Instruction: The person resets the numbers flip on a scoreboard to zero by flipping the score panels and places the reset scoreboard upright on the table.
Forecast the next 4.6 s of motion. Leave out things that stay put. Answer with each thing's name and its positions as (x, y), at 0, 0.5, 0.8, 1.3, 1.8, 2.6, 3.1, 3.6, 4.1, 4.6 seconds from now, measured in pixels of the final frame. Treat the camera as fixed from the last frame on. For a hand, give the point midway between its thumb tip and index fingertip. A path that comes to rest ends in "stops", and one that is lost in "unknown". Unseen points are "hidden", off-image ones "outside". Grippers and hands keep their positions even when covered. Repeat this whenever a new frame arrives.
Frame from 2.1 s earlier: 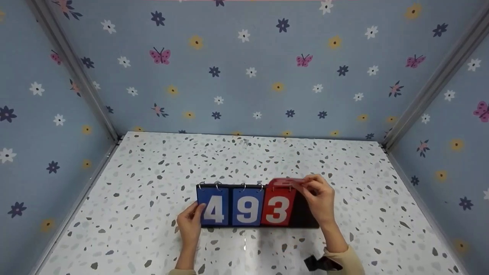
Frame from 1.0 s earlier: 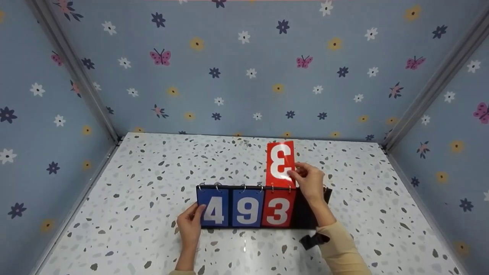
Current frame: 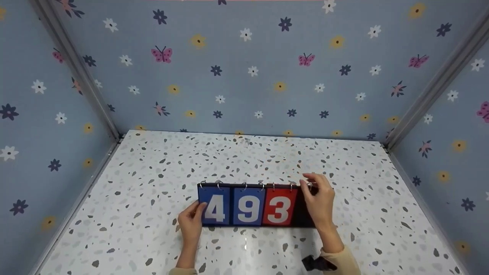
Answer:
red flip card numbered 3 and 2: (280, 207) (280, 207) (280, 207) (278, 207) (278, 210) (283, 218) (287, 216) (286, 188) (288, 165) (283, 160)
right hand: (296, 174) (294, 194) (288, 203) (285, 206) (284, 207) (286, 208) (293, 202) (293, 185) (291, 167) (287, 161)

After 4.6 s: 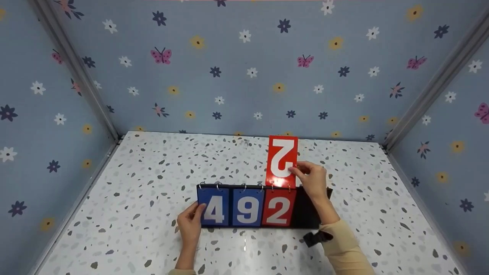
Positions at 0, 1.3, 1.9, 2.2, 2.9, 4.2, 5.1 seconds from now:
red flip card numbered 2 and 1: (279, 208) (279, 208) (279, 208) (279, 208) (278, 209) (284, 217) (287, 175)
right hand: (286, 162) (293, 171) (293, 193) (287, 201) (283, 208) (293, 203) (294, 176)

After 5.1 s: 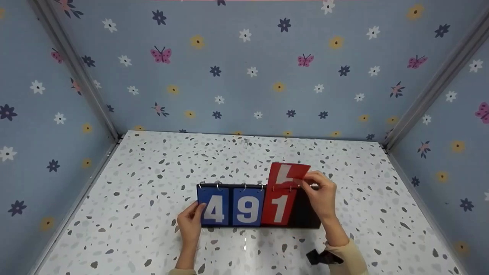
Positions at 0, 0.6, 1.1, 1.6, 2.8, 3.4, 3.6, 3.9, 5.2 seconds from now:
red flip card numbered 2 and 1: (287, 175) (283, 159) (281, 168) hidden hidden hidden hidden hidden hidden
red flip card numbered 1 and 0: (278, 208) (278, 208) (278, 208) (278, 208) (277, 207) (278, 209) (279, 211) (282, 217) (286, 165)
right hand: (294, 176) (287, 160) (288, 164) (292, 170) (283, 203) (284, 207) (285, 207) (291, 205) (293, 167)

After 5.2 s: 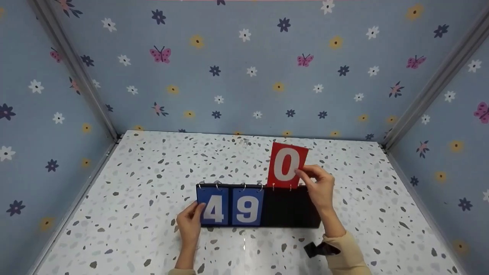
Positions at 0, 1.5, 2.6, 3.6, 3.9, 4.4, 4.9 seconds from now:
red flip card numbered 1 and 0: (287, 165) (278, 179) hidden hidden hidden hidden hidden
blue flip card numbered 9 and 8: (248, 207) (248, 207) (248, 207) (248, 208) (249, 211) (248, 213) (249, 218)
left hand: (198, 199) (198, 199) (214, 199) (234, 204) stops
right hand: (293, 166) (287, 162) (320, 195) (310, 198) stops

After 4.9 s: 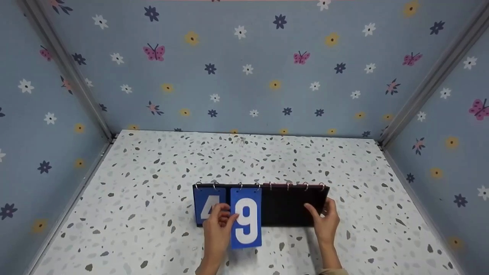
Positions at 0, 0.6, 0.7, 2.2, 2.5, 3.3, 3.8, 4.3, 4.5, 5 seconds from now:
blue flip card numbered 9 and 8: (246, 218) (248, 212) (248, 206) (243, 172) hidden hidden hidden hidden hidden hidden
left hand: (229, 207) (227, 201) (227, 197) (227, 157) (225, 160) (226, 191) (227, 202) (230, 205) stops

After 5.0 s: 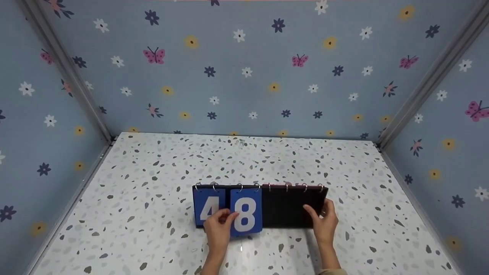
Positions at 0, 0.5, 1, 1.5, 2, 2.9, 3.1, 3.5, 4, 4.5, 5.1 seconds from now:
blue flip card numbered 8 and 7: (245, 212) (243, 216) (244, 218) (244, 214) (244, 186) (242, 161) (242, 165) hidden hidden hidden hidden
left hand: (230, 208) (227, 208) (229, 207) (225, 203) (227, 182) (227, 156) (227, 158) (226, 163) (228, 184) (229, 200) (231, 206)

